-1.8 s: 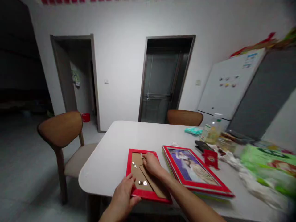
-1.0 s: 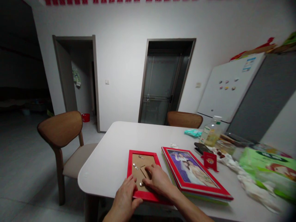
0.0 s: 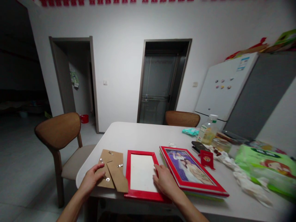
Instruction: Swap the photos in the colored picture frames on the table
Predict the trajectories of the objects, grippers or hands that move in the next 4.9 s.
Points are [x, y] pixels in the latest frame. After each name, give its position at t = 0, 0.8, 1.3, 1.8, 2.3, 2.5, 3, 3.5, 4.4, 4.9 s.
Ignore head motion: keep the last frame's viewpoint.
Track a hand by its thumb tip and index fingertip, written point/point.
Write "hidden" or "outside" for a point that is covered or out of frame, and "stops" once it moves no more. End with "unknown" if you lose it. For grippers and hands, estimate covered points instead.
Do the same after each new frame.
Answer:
brown backing board with stand: [111, 170] [104, 169] [104, 169] [104, 169] [104, 169] [104, 169] [104, 169] [104, 169] [110, 171] [105, 166]
photo of couple in red dress and dark suit: [142, 173] [138, 162] [120, 171] [122, 172] [122, 167] [126, 154] [147, 169] [145, 170] [142, 172] [143, 172]
left hand: [106, 170]/[106, 165] [140, 178]/[145, 164] [110, 180]/[107, 170] [111, 182]/[109, 173] [122, 185]/[127, 168] [121, 170]/[124, 158] [129, 174]/[126, 165] [134, 193]/[135, 179] [112, 195]/[113, 177] [102, 184]/[102, 172]
right hand: [157, 174]/[155, 165] [151, 160]/[154, 148] [157, 173]/[154, 168] [155, 172]/[153, 164] [131, 161]/[134, 150] [132, 156]/[134, 148] [156, 165]/[150, 157] [153, 164]/[147, 159] [128, 173]/[128, 165] [116, 183]/[112, 170]

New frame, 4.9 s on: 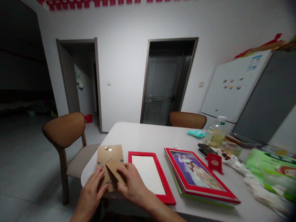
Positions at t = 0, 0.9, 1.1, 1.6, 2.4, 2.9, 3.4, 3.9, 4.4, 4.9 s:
red picture frame: [147, 176] [148, 176] [146, 175] [141, 173] [141, 174] [141, 174] [141, 175] [140, 177] [142, 184] [143, 183]
brown backing board with stand: [111, 167] [150, 177] [146, 176] [141, 172] [139, 173] [139, 173] [138, 174] [136, 176] [140, 182] [142, 183]
left hand: [106, 184]/[106, 172] [152, 209]/[148, 182] [144, 205]/[148, 193] [138, 203]/[139, 184] [135, 202]/[135, 181] [135, 201]/[137, 182] [133, 204]/[136, 183] [132, 206]/[136, 185] [131, 215]/[135, 188] [130, 215]/[133, 189]
right hand: [121, 183]/[116, 171] [164, 187]/[155, 176] [160, 186]/[154, 176] [152, 186]/[148, 178] [150, 172]/[150, 177] [141, 196]/[139, 197] [133, 171]/[130, 171] [133, 169]/[131, 170] [137, 159]/[139, 159] [138, 158]/[141, 155]

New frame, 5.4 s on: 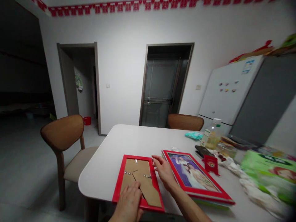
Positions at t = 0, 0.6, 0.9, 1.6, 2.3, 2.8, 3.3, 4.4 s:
red picture frame: [138, 180] [180, 157] [194, 168] [151, 149] [148, 146] [148, 146] [148, 146] [162, 176]
brown backing board with stand: [138, 179] hidden hidden hidden hidden hidden hidden [162, 174]
photo of couple in red dress and dark suit: hidden [182, 157] [194, 167] [151, 148] [148, 144] [148, 144] [148, 144] hidden
stack of frames topped by a purple wedding photo: [193, 174] [193, 174] [193, 174] [152, 165] [143, 146] stops
left hand: [138, 211]/[144, 195] [175, 169]/[159, 153] [186, 189]/[182, 172] [136, 166]/[135, 150] [143, 142]/[133, 126] [146, 135]/[145, 135] [137, 132]/[145, 150] [164, 201]/[169, 180]
right hand: [153, 157]/[151, 156] [191, 159]/[188, 152] [207, 168]/[201, 161] [162, 155]/[158, 152] [152, 140]/[158, 123] [158, 136]/[153, 134] unknown

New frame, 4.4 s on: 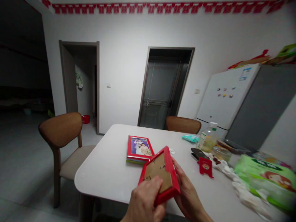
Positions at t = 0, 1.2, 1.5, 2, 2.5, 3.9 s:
red picture frame: [158, 175] [145, 185] stops
brown backing board with stand: [158, 173] [146, 182] [146, 183] [147, 184] [142, 183] [144, 180]
left hand: [158, 199]/[163, 179] [141, 197]/[141, 182] [131, 189]/[130, 173] [129, 187]/[130, 173] stops
right hand: [173, 164]/[169, 155] [158, 182]/[153, 174] [157, 181]/[152, 179] [154, 175]/[151, 174] [132, 173]/[133, 174] [146, 187]/[142, 176]

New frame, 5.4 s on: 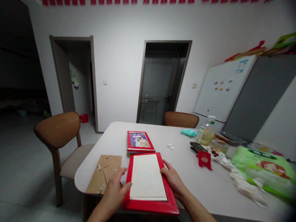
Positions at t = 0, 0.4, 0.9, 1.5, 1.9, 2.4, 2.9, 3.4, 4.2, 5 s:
photo of couple in red dress and dark suit: [147, 177] [143, 168] [124, 176] [126, 177] [125, 177] [118, 155] [147, 172] [150, 176] [149, 177] [147, 180]
left hand: [127, 182]/[127, 168] [144, 189]/[149, 170] [110, 185]/[106, 172] [117, 196]/[121, 178] [121, 200]/[130, 182] [110, 167]/[113, 159] [133, 176]/[132, 168] [142, 186]/[139, 173] [140, 183]/[137, 173] [116, 189]/[116, 175]
right hand: [161, 169]/[162, 159] [157, 166]/[160, 156] [163, 171]/[161, 164] [162, 171]/[161, 166] [161, 171]/[161, 167] [155, 169]/[152, 162] [157, 165]/[155, 162] [156, 168]/[152, 161] [153, 166]/[152, 164] [152, 171]/[151, 165]

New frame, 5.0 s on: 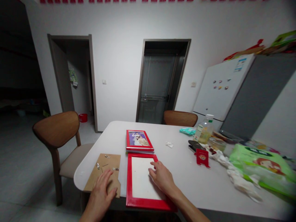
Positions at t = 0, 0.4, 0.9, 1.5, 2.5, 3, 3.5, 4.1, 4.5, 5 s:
brown backing board with stand: [105, 173] [105, 172] [132, 176] [149, 178] [148, 179] [147, 178] [147, 178] [142, 177] [145, 178] [145, 179]
left hand: [114, 187]/[114, 173] [95, 191]/[97, 179] [132, 196]/[132, 181] [143, 199]/[141, 183] [145, 211]/[142, 188] [144, 210]/[143, 189] [143, 211]/[142, 189] [144, 210]/[143, 190] [143, 211]/[141, 184] [142, 213]/[139, 185]
right hand: [150, 169]/[149, 164] [105, 193]/[109, 178] [150, 191]/[142, 176] [158, 191]/[151, 181] [160, 174]/[157, 177] [152, 196]/[148, 199] [145, 190]/[144, 194] [149, 200]/[146, 205] [137, 172]/[136, 176] [142, 163]/[140, 164]

